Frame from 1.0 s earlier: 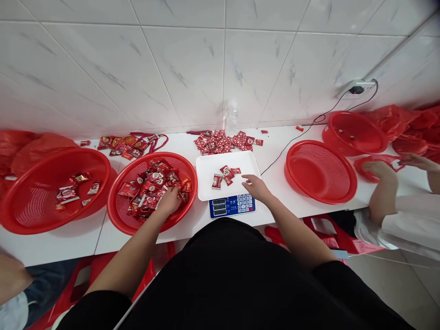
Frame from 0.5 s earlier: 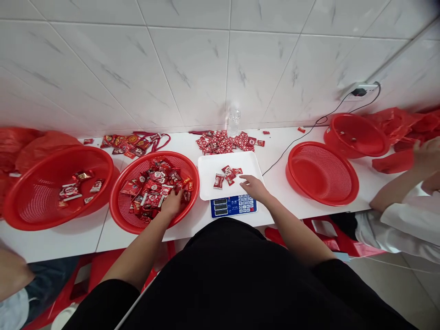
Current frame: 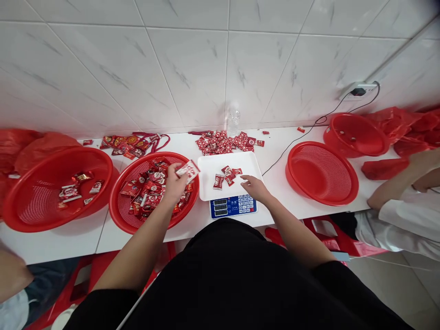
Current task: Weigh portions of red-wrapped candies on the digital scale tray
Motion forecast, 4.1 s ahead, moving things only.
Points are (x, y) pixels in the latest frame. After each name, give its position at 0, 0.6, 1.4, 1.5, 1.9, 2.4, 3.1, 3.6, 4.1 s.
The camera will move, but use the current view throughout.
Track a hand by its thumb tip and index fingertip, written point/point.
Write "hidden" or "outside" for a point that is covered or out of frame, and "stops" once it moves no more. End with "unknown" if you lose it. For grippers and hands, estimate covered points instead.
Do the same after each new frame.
large red-and-white candy packet: (188, 171) (213, 169) (213, 169) (213, 169) (213, 169) (213, 169) (211, 170) (216, 171) (240, 168)
portion of small red-wrapped candies: (228, 176) (228, 176) (228, 176) (228, 176) (228, 176) (225, 176) (229, 172) (235, 172) (247, 181)
small red-wrapped candy: hidden hidden (172, 194) (169, 185) (209, 175) hidden hidden hidden hidden
left hand: (186, 176)/(180, 164) (183, 202)/(182, 194) (173, 199)/(175, 199) (172, 188)/(172, 188) (209, 171)/(205, 163) (185, 186)/(182, 179) (194, 185)/(195, 179) (211, 173)/(218, 169) (240, 174)/(238, 166)
right hand: (242, 184)/(240, 177) (243, 185)/(240, 178) (244, 185)/(242, 179) (245, 185)/(242, 178) (242, 183)/(240, 176) (215, 187)/(217, 169) (216, 175)/(215, 174) (233, 176)/(231, 171) (243, 168)/(244, 172)

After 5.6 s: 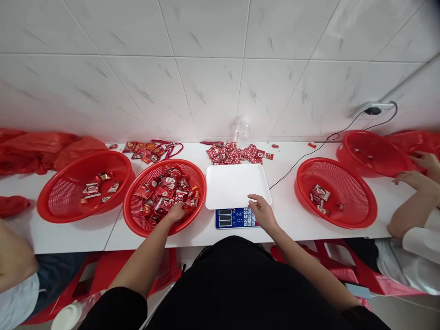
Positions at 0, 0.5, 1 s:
handful of red and orange candies: (186, 207) (179, 184) (240, 182)
left hand: (193, 211)/(190, 210) (187, 185)/(185, 182) (216, 176)/(215, 171)

